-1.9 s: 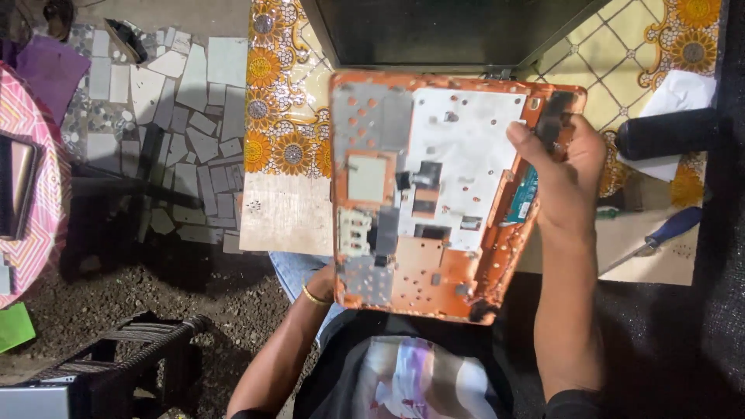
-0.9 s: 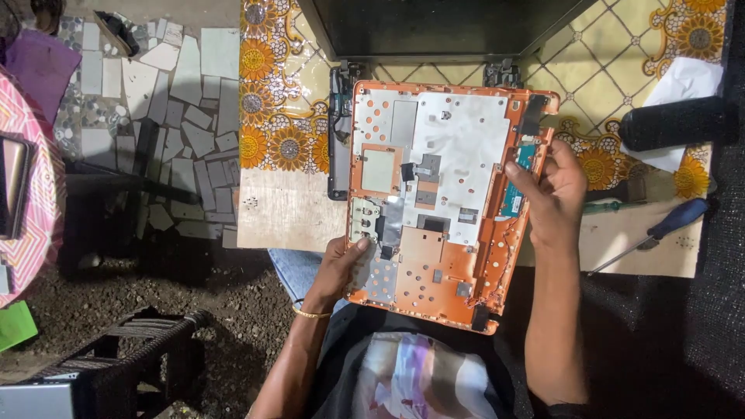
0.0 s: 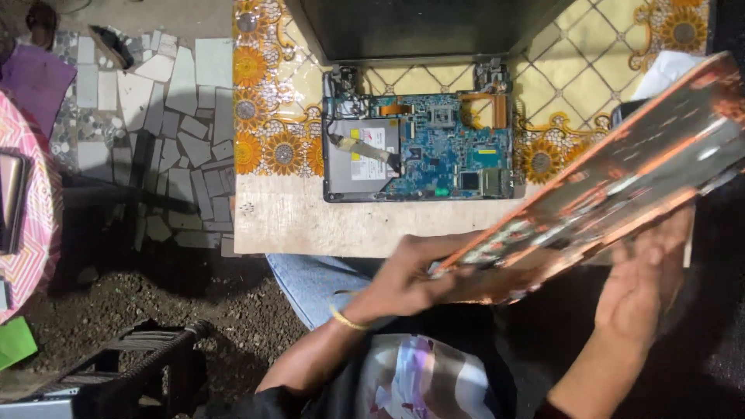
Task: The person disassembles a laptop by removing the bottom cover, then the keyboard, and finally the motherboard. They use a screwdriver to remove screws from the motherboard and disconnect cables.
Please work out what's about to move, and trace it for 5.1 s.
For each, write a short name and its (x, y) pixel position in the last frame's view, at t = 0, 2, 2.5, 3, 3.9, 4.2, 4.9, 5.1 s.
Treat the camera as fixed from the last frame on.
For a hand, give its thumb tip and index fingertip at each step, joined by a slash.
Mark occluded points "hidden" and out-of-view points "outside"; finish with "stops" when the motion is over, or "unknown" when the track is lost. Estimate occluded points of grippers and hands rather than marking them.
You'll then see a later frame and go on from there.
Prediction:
silver keyboard cover with orange underside: (594, 192) hidden hidden hidden outside hidden hidden hidden
left hand: (460, 275)/(486, 236) (378, 243)/(385, 211) (300, 229)/(314, 222) (269, 230)/(282, 228) (294, 217)/(306, 216) (356, 198)/(332, 165) (373, 205)/(348, 170) (373, 207)/(348, 172)

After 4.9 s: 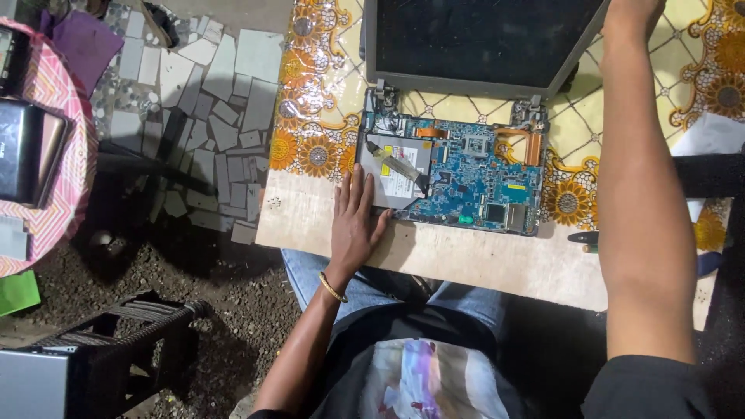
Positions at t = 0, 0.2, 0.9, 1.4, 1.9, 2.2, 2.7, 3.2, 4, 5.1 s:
taped display cable: (397, 165) (397, 165) (397, 165) (397, 165) (397, 165) (397, 165) (397, 165) (381, 163) stops
left hand: (392, 211)/(373, 173) (392, 213)/(373, 175) (389, 212)/(370, 175) (390, 213)/(371, 176) (388, 214)/(370, 178) (389, 193)/(372, 168) (383, 157)/(380, 154) (424, 183)/(423, 177) (418, 180)/(420, 183) (419, 194)/(422, 187)
right hand: outside outside (588, 18)/(603, 20) (590, 23)/(599, 30) (575, 64)/(568, 88) (526, 155)/(525, 167) (545, 193)/(540, 196) (447, 181)/(448, 177) (435, 185)/(441, 180) (436, 184)/(438, 180)

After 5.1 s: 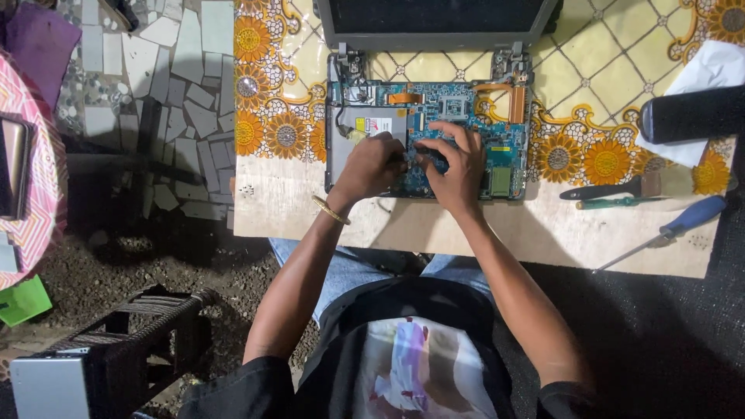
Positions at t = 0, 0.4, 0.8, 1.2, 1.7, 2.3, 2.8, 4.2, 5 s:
taped display cable: (357, 137) (320, 123) (290, 126) (289, 128) (309, 155) (320, 181) (316, 167) (296, 159) (296, 159)
left hand: (402, 165)/(405, 157) (370, 149)/(373, 144) (322, 155)/(319, 157) (350, 91)/(361, 93) (301, 64)/(308, 66) (353, 105)/(353, 87) (321, 77)/(331, 77) (352, 88)/(357, 80) (356, 95)/(357, 82)
right hand: (417, 153)/(420, 147) (422, 153)/(418, 150) (422, 151)/(418, 149) (420, 152)/(417, 149) (420, 153)/(418, 150) (420, 152)/(417, 149) (420, 153)/(418, 151) (387, 68)/(385, 74) (407, 63)/(400, 70)

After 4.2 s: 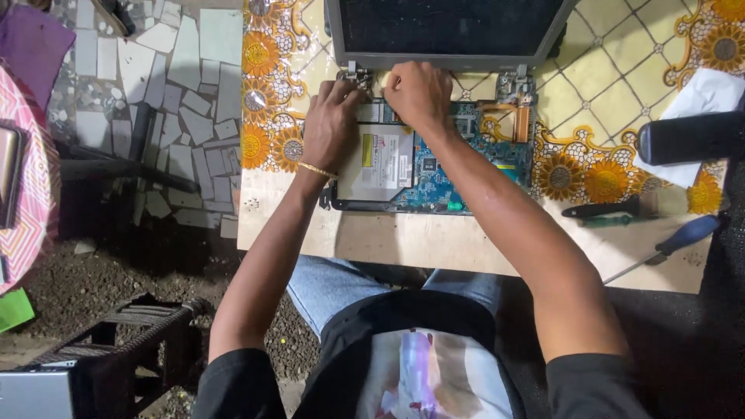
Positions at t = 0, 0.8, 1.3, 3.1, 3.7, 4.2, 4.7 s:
right hand: (394, 81)/(392, 88) (413, 77)/(406, 84) (404, 88)/(400, 87) (415, 70)/(412, 66) (394, 84)/(399, 80) (380, 99)/(384, 95) (354, 124)/(356, 115)

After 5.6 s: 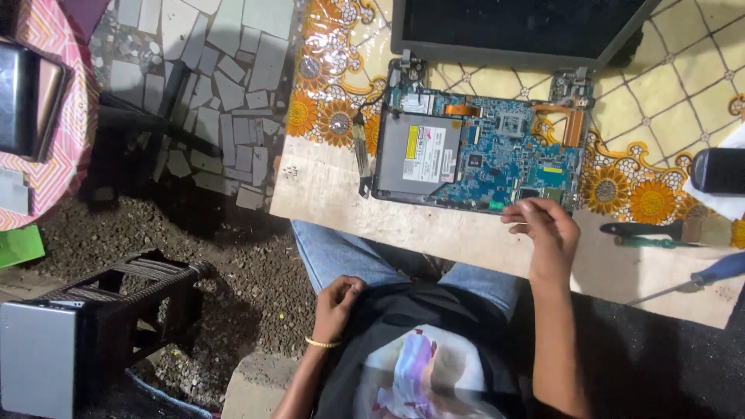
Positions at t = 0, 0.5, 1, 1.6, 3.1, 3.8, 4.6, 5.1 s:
taped display cable: (361, 149) (361, 149) (361, 149) (370, 160) (370, 167) (373, 170) (371, 167) (367, 156)
left hand: (358, 284)/(364, 282) (326, 260)/(333, 259) (365, 202)/(367, 200) (393, 95)/(392, 97) (371, 82)/(370, 92) (382, 82)/(397, 81) (386, 103)/(396, 92) (382, 160)/(390, 154)
right hand: (522, 204)/(519, 204) (564, 219)/(570, 219) (533, 208)/(552, 198) (540, 207)/(550, 198) (539, 209)/(548, 200) (539, 209)/(548, 199) (537, 207)/(548, 199) (538, 202)/(548, 195)

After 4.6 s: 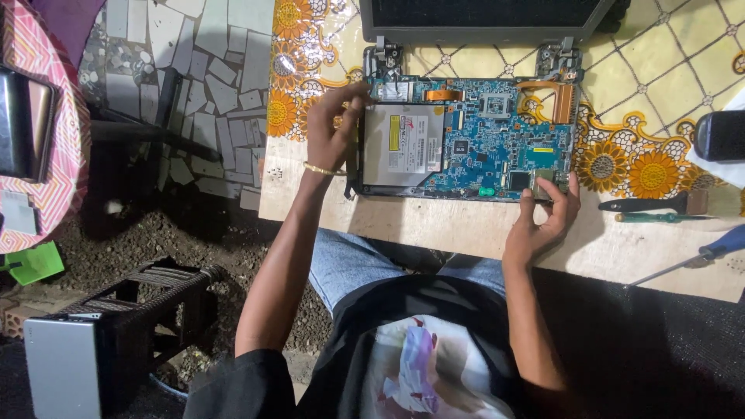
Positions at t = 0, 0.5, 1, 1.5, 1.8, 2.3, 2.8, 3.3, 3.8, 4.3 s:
taped display cable: (352, 165) (348, 154) (344, 144) stops
left hand: (358, 100)/(369, 87) (359, 159)/(367, 152) (374, 257)/(377, 251) (445, 212)/(443, 181) (445, 205)/(445, 186) (445, 102)/(441, 99) (438, 104)/(439, 94) (422, 123)/(426, 120) (414, 113)/(416, 108) (415, 111)/(417, 107)
right hand: (527, 194)/(537, 185) (528, 188)/(538, 181) (528, 190)/(538, 183) (530, 200)/(549, 195) (543, 202)/(556, 203) (539, 194)/(556, 195) (522, 121)/(530, 124) (446, 97)/(466, 86) (444, 101)/(467, 81) (453, 96)/(474, 87)

